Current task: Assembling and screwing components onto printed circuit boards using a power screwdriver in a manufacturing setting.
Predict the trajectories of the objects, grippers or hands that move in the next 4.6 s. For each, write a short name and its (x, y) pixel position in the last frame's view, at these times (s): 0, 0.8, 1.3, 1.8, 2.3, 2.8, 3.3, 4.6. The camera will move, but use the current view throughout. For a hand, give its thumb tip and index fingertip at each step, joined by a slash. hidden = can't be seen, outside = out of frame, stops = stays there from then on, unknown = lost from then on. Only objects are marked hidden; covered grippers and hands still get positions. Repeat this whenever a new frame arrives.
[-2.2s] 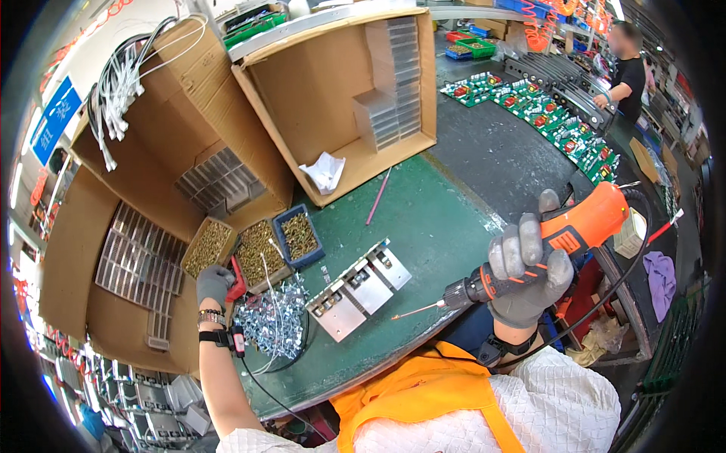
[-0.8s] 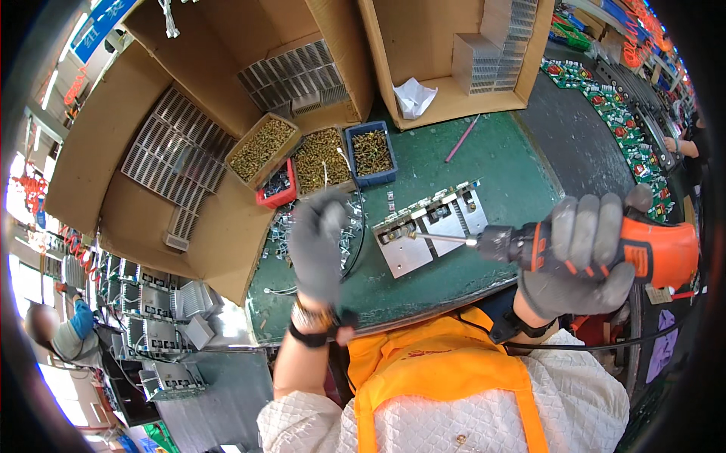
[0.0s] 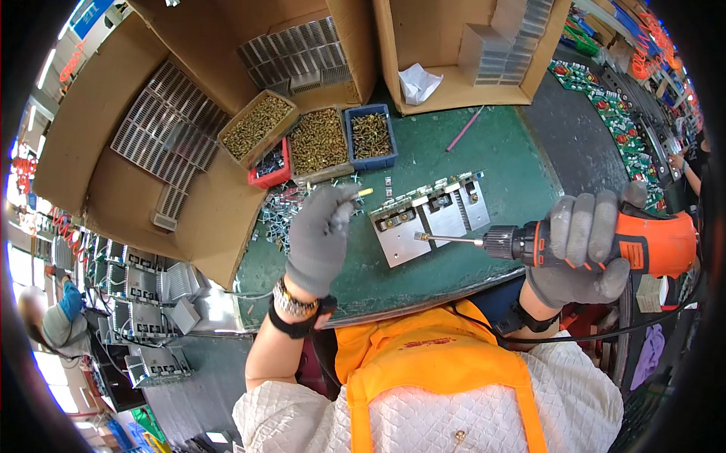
orange power screwdriver: (596, 243) (563, 236) (531, 293) (499, 311) (496, 311) (489, 310) (498, 303) (515, 196)
circuit board with heat sinks: (429, 219) (429, 219) (429, 219) (429, 219) (429, 219) (429, 219) (429, 219) (440, 228)
black wire with ring terminal: (278, 289) (287, 300) (298, 300) (304, 298) (303, 298) (302, 299) (296, 306) (295, 309)
left hand: (346, 205)/(352, 196) (376, 247)/(373, 247) (376, 248)/(374, 247) (384, 245)/(380, 244) (385, 243)/(380, 241) (386, 243)/(381, 240) (384, 242)/(380, 239) (407, 275)/(390, 258)
right hand: (627, 272)/(636, 168) (526, 297)/(533, 181) (465, 328)/(485, 263) (442, 337)/(455, 275) (453, 347)/(468, 238) (435, 332)/(444, 272) (430, 327)/(433, 242) (519, 235)/(503, 209)

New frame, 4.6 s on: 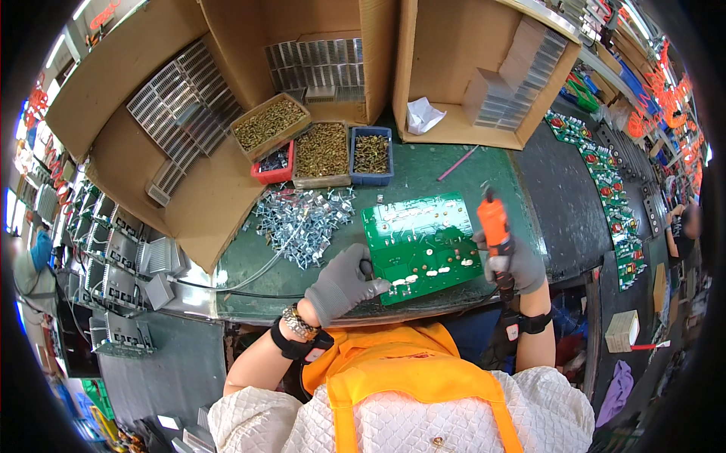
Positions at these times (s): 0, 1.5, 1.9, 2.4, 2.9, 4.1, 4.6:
orange power screwdriver: (495, 226) (593, 278) (560, 295) (548, 259) (560, 244) (570, 229) (573, 223)
black wire with ring terminal: (278, 297) (275, 241) stops
white wire with connector: (278, 255) (278, 255) (278, 255) (278, 255) (278, 255) (250, 275) (251, 279)
left hand: (385, 285)/(371, 268) (375, 256)/(373, 244) (395, 295)/(395, 286) (393, 294)/(392, 279) (279, 163)/(283, 161) (350, 278)/(362, 271) (353, 294)/(369, 284)
right hand: (494, 262)/(482, 238) (625, 307)/(647, 228) (579, 328)/(605, 248) (577, 286)/(577, 191) (588, 248)/(581, 193) (613, 254)/(603, 164) (615, 232)/(588, 151)

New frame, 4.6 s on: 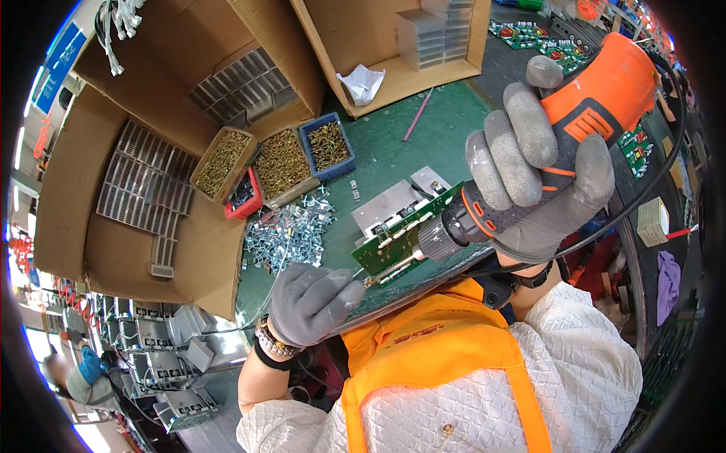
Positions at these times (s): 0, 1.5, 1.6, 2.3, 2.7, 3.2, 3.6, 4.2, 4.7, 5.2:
orange power screwdriver: (544, 153) (496, 89) (485, 81) (403, 72) (372, 76) (326, 88) (324, 90) (311, 90) (475, 158) (492, 160)
circuit board with heat sinks: (406, 220) (406, 220) (406, 220) (405, 221) (401, 223) (397, 224) (397, 226) (398, 225) (412, 226) (429, 236)
black wire with ring terminal: (263, 275) (263, 275) (263, 275) (263, 275) (263, 275) (263, 275) (263, 275) (263, 275) (227, 280) (192, 285)
white wire with connector: (259, 317) (258, 285) (263, 282) (279, 249) (279, 244) (281, 243) (283, 244) (283, 247) (244, 278) (201, 314)
left hand: (349, 299)/(357, 286) (302, 252)/(300, 238) (310, 252)/(310, 236) (356, 245)/(356, 230) (356, 241)/(355, 228) (358, 239)/(355, 228) (358, 243)/(356, 228) (359, 241)/(358, 229) (353, 277)/(344, 260) (354, 278)/(352, 257)
right hand: (606, 147)/(528, 51) (535, 61)/(468, 19) (525, 54)/(456, 16) (409, 60)/(373, 47) (366, 59)/(340, 52) (306, 91)/(303, 84) (305, 92)/(295, 84) (287, 99)/(275, 100) (478, 157)/(462, 130) (429, 232)/(428, 189)

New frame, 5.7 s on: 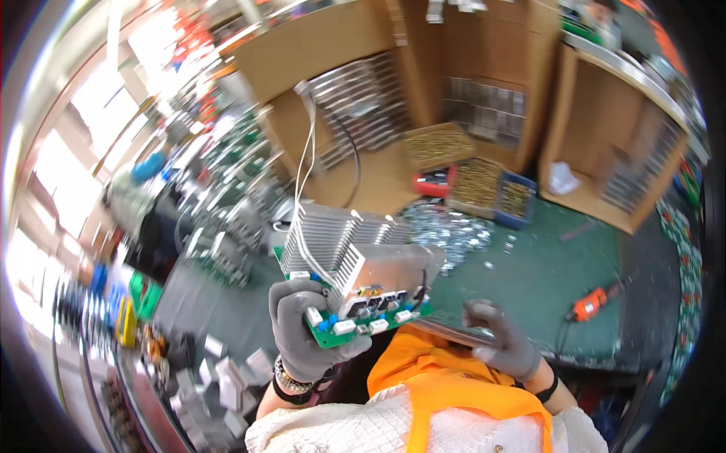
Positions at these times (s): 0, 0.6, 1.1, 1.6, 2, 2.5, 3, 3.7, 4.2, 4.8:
circuit board with heat sinks: (354, 277) (158, 289) (189, 249) hidden hidden hidden hidden hidden hidden hidden
green circuit board with red wires: (667, 219) (667, 219) (667, 219) (667, 219) (667, 219) (667, 219) (666, 218) (667, 219) (657, 252) (659, 258)
white wire with connector: (298, 204) (187, 261) hidden hidden hidden hidden hidden hidden hidden hidden
left hand: (378, 338)/(320, 303) (172, 292)/(150, 292) (180, 256)/(175, 241) (242, 240)/(232, 222) (472, 311)/(487, 293) (485, 316)/(482, 306) (470, 322)/(478, 309) (456, 323)/(473, 313) (482, 326)/(497, 311) (499, 322)/(511, 306)
right hand: (474, 354)/(472, 309) (468, 320)/(460, 305) (461, 316)/(459, 301) (494, 293)/(494, 281) (625, 278)/(625, 272) (652, 239)/(663, 239) (657, 232)/(664, 236) (656, 230)/(656, 229) (661, 287)/(661, 284) (665, 266)/(664, 270)

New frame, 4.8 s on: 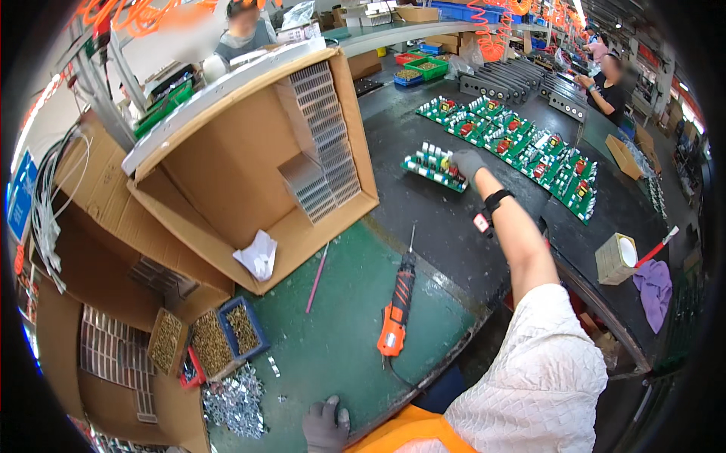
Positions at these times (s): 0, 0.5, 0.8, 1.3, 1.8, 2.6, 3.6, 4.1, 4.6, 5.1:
orange power screwdriver: (398, 308) (398, 308) (398, 308) (398, 308) (425, 295) (357, 421) (364, 419) (373, 401) (397, 339) (399, 339)
green circuit board with red wires: (436, 169) (367, 331) (317, 391) (307, 380) stops
left hand: (344, 412)/(334, 398) (335, 406)/(314, 378) (298, 384)/(273, 355) (232, 378)/(222, 359) (235, 342)/(230, 334) (234, 366)/(235, 353) (247, 372)/(255, 368) (277, 373)/(280, 353) (171, 272)/(155, 254) (150, 156)/(149, 162)
right hand: (451, 164)/(453, 165) (405, 299)/(408, 307) (339, 379)/(350, 377) (328, 355)/(330, 338) (426, 310)/(435, 282) (386, 446)/(359, 426) outside/(359, 413) (388, 434)/(370, 394) (400, 371)/(393, 331) (401, 369)/(395, 335)

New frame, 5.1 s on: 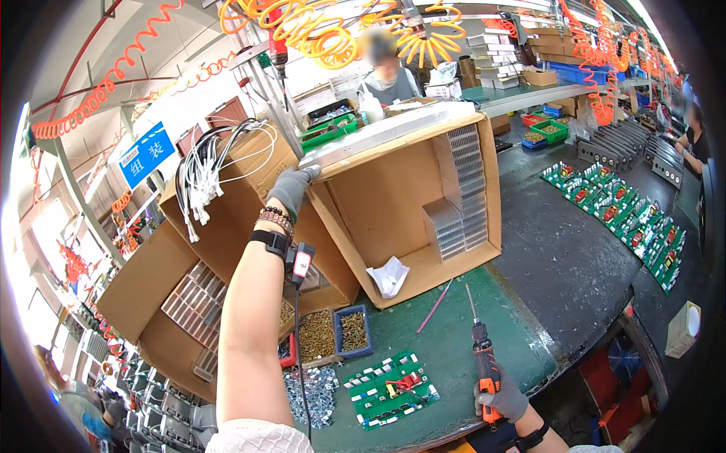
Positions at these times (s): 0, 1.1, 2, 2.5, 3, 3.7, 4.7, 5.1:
aluminium heat sink block: (321, 159) (324, 156) (300, 196) (340, 429) (334, 438) (388, 398) stops
left hand: (316, 167)/(309, 172) (326, 164)/(314, 153) (291, 217)/(284, 197) (353, 450)/(315, 419) (319, 436)/(315, 419) (372, 409)/(379, 397) stops
right hand: (478, 399)/(483, 370) (479, 406)/(486, 371) (479, 399)/(489, 366) (492, 387)/(491, 366) (492, 385)/(490, 371) (490, 387)/(491, 362) (488, 390)/(488, 363) (472, 396)/(481, 366)

